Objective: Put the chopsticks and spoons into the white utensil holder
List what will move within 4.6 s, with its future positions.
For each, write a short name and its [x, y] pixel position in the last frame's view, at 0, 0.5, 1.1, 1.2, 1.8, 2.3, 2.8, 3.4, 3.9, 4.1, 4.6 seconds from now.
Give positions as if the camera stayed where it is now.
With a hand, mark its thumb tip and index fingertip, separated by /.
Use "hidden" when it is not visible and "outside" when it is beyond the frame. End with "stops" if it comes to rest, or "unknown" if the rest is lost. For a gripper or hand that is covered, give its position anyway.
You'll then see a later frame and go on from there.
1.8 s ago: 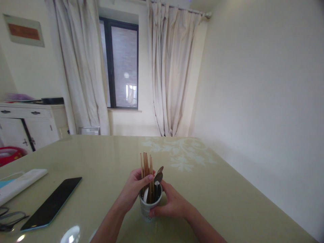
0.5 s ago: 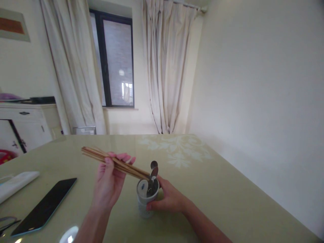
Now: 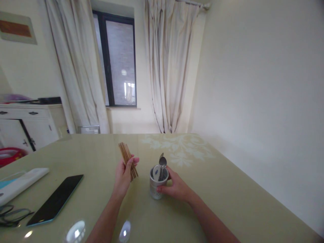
white utensil holder: [158, 183] [159, 184] [159, 184] [159, 184] [159, 184] [163, 189] [167, 195] stops
bundle of wooden chopsticks: [129, 161] [138, 188] [140, 195] [141, 196] [147, 180] stops
metal spoon: [161, 164] [161, 164] [161, 164] [161, 164] [167, 167] [169, 171] [174, 171] [177, 159] [161, 164] [159, 171] [136, 165]
left hand: [132, 156]/[132, 156] [141, 171]/[139, 175] [145, 178]/[148, 167] [146, 179]/[148, 167] [147, 180]/[152, 169] [160, 171]/[162, 170] [162, 173]/[164, 172] [156, 168]/[160, 166] [148, 168]/[148, 163] [151, 174]/[154, 171] [132, 170]/[133, 170]
right hand: [156, 192]/[156, 173] [156, 191]/[157, 173] [155, 194]/[158, 170] [155, 195]/[158, 169] [172, 165]/[163, 161] [167, 164]/[166, 164] [176, 161]/[174, 163] [187, 155]/[190, 159] [172, 163]/[174, 166] [168, 166]/[170, 168] [173, 160]/[171, 164]

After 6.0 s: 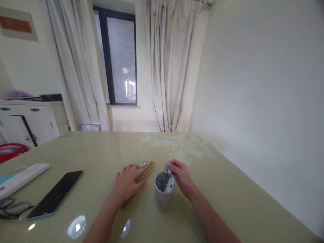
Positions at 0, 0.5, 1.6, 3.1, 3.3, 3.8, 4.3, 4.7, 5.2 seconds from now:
metal spoon: [140, 167] [127, 172] stops
metal spoon: [167, 175] [177, 153] [143, 161] [137, 171] stops
white ceramic spoon: [170, 185] [170, 185] [170, 185] [165, 184] [166, 181] [169, 158] [161, 169] [133, 161] [133, 164]
left hand: [142, 179]/[139, 169] [141, 180]/[141, 175] [139, 163]/[143, 163] [157, 165]/[163, 166] [160, 167]/[164, 168] [149, 160]/[152, 159] [156, 170]/[159, 172] [130, 163]/[133, 164] [129, 167]/[132, 168]
right hand: [168, 163]/[168, 167] [188, 152]/[190, 153] [172, 160]/[170, 157] [164, 174]/[167, 180] [171, 165]/[170, 171] [180, 156]/[179, 157] [166, 162]/[165, 166] [169, 161]/[166, 160] [169, 162]/[168, 160]

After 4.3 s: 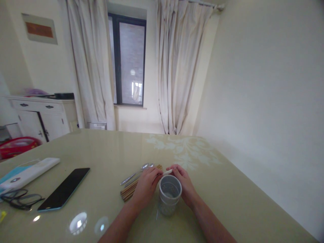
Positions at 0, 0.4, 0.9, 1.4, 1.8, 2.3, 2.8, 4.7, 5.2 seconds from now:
white utensil holder: [170, 196] [170, 196] [170, 196] [170, 196] [170, 196] [172, 189] stops
white ceramic spoon: [167, 173] [138, 162] [138, 165] [139, 166] [136, 168] stops
left hand: [161, 174]/[164, 176] [135, 164]/[137, 165] [134, 168]/[136, 169] [135, 168]/[140, 167] [163, 182]/[166, 168] [179, 203]/[173, 173] [177, 210]/[175, 179] unknown
right hand: [172, 166]/[170, 170] [175, 165]/[172, 164] [174, 166]/[173, 164] [176, 165]/[174, 164] [183, 162]/[174, 166] [178, 166]/[167, 170] [180, 166]/[166, 173] [174, 175]/[169, 171] [174, 175]/[169, 170]

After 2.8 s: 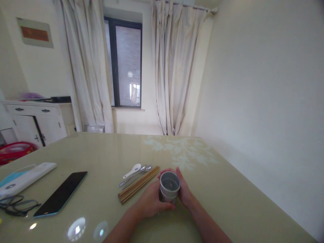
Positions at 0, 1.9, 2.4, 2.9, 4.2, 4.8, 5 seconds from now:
white utensil holder: [170, 187] [170, 187] [170, 188] [169, 184] [170, 179] stops
right hand: [177, 167]/[163, 174] [171, 175]/[166, 171] [171, 175]/[166, 171] [167, 172]/[166, 169] [172, 170]/[169, 165] [171, 175]/[174, 159] [164, 179]/[172, 160]

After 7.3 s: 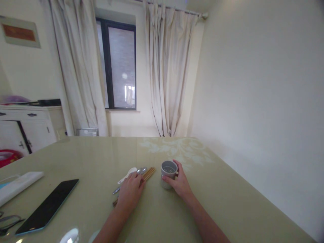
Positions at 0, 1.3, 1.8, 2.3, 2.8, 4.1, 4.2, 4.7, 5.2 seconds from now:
white utensil holder: [169, 175] [167, 177] [164, 194] [165, 200] stops
wooden chopstick: hidden hidden [150, 166] [169, 169] [170, 172] [165, 178] stops
wooden chopstick: hidden hidden hidden hidden hidden hidden [151, 179] [171, 166] [180, 170]
left hand: [142, 181]/[143, 182] [143, 185]/[143, 187] [147, 171]/[146, 174] [156, 181]/[156, 174] [160, 178]/[165, 180] [143, 184]/[144, 187] [145, 182]/[146, 185] [148, 175]/[151, 175] [138, 182]/[139, 184]
right hand: [163, 176]/[172, 161] [174, 163]/[170, 166] [166, 169]/[163, 174] [173, 166]/[168, 167] [171, 165]/[168, 166] [167, 167]/[162, 172] [168, 166]/[163, 173] [179, 160]/[175, 162] [185, 158]/[181, 159]

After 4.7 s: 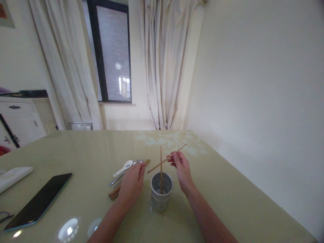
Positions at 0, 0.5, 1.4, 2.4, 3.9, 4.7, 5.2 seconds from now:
wooden chopstick: [167, 159] [176, 161] [163, 169] stops
wooden chopstick: hidden hidden [150, 166] [179, 158] [164, 167] stops
wooden chopstick: hidden hidden hidden hidden [158, 167] [174, 161] [165, 167]
left hand: [144, 167]/[147, 168] [134, 174]/[135, 177] [147, 170]/[149, 170] [134, 174]/[135, 176] [155, 174]/[158, 171] [132, 174]/[133, 175] [138, 175]/[139, 177]
right hand: [174, 152]/[171, 155] [181, 151]/[177, 152] [160, 162]/[159, 170] [184, 150]/[182, 146] [159, 165]/[158, 171] [177, 152]/[173, 153] [166, 158]/[163, 166]

